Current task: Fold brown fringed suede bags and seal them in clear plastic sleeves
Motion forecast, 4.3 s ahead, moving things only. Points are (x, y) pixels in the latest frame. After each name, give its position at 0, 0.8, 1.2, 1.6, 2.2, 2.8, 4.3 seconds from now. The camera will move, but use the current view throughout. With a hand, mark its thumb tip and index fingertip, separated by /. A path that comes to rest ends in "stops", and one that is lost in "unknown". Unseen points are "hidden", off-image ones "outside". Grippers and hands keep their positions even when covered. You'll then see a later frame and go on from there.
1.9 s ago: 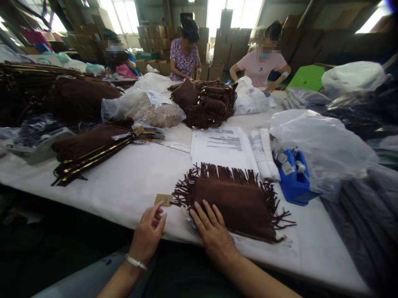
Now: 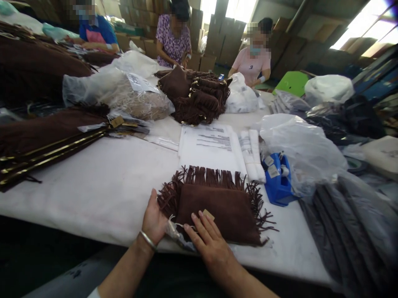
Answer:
brown fringed suede bag with tag: (215, 210) (230, 204) (230, 204) (232, 204) (218, 203) (219, 206) (217, 193)
left hand: (159, 188)/(177, 185) (222, 228)/(234, 211) (232, 228)/(252, 222) (236, 232)/(259, 227) (255, 250)/(263, 251) (183, 176)/(187, 183) (193, 173)/(196, 175)
right hand: (199, 243)/(187, 228) (253, 266)/(239, 245) (278, 258)/(261, 249) (286, 206)/(256, 195) (238, 226)/(232, 203) (254, 182)/(243, 194) (218, 161)/(204, 169)

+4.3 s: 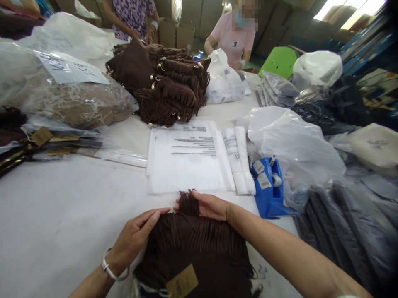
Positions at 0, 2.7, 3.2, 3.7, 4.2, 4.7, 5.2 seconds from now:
brown fringed suede bag with tag: (194, 251) (203, 263) stops
clear plastic sleeve with printed text: (188, 157) (188, 157) (188, 158) (190, 154) (193, 157) (203, 159) (199, 172)
left hand: (160, 216)/(168, 210) (186, 188)/(184, 191) (188, 179)/(180, 183) (195, 182)/(187, 183) (186, 153)/(181, 156) (197, 166)/(191, 164) (145, 185)/(146, 185)

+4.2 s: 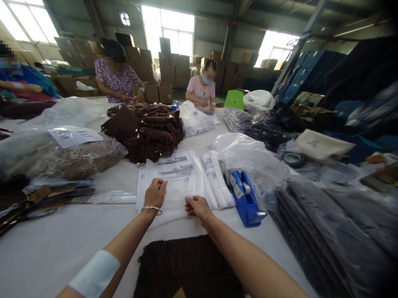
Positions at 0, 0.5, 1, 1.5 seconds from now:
clear plastic sleeve with printed text: (176, 184) (182, 184) (182, 197) (190, 194)
left hand: (167, 182)/(165, 185) (174, 190)/(172, 189) (135, 217)/(136, 218) (171, 216)/(172, 212)
right hand: (186, 197)/(184, 206) (183, 204)/(178, 187) (231, 206)/(224, 195) (232, 231)/(227, 219)

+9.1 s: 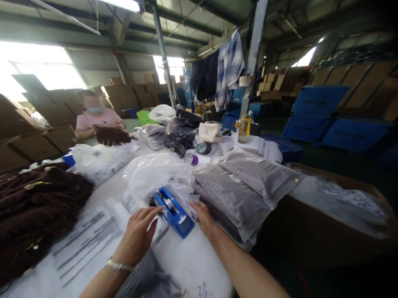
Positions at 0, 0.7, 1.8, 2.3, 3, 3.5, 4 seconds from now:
clear plastic sleeve with printed text: (144, 280) (144, 280) outside outside outside outside outside
small translucent plastic sheet: hidden (193, 210) hidden outside outside outside outside
left hand: (154, 222)/(161, 210) (172, 194)/(178, 187) outside outside unknown

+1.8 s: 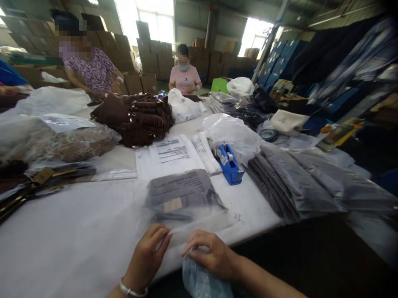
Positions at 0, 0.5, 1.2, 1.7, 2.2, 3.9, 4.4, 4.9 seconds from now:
small translucent plastic sheet: (204, 277) (196, 231) (191, 196) (189, 204) (189, 204) hidden hidden hidden
left hand: (170, 237)/(172, 235) (168, 226)/(172, 223) (139, 260)/(162, 240) (137, 262)/(163, 246) (128, 259)/(154, 246) unknown

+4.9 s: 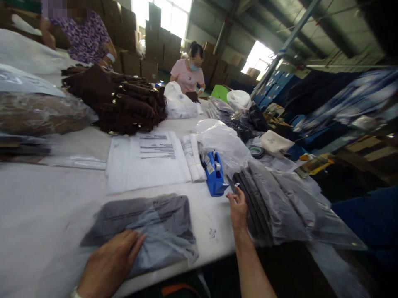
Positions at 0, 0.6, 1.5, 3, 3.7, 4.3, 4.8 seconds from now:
brown fringed suede bag with tag: (143, 232) (143, 232) (137, 229) (121, 236) stops
clear plastic sleeve with printed text: hidden (138, 240) (135, 233) (112, 248) stops
strip of clear tape: (229, 187) (152, 222) (165, 223) (119, 288) (130, 285) (122, 292) (122, 284)
right hand: (232, 193)/(238, 186) (168, 236)/(157, 210) (165, 228)/(176, 210) (138, 269)/(142, 241) (145, 271)/(148, 244) (142, 271)/(145, 248) (137, 279)/(139, 253)

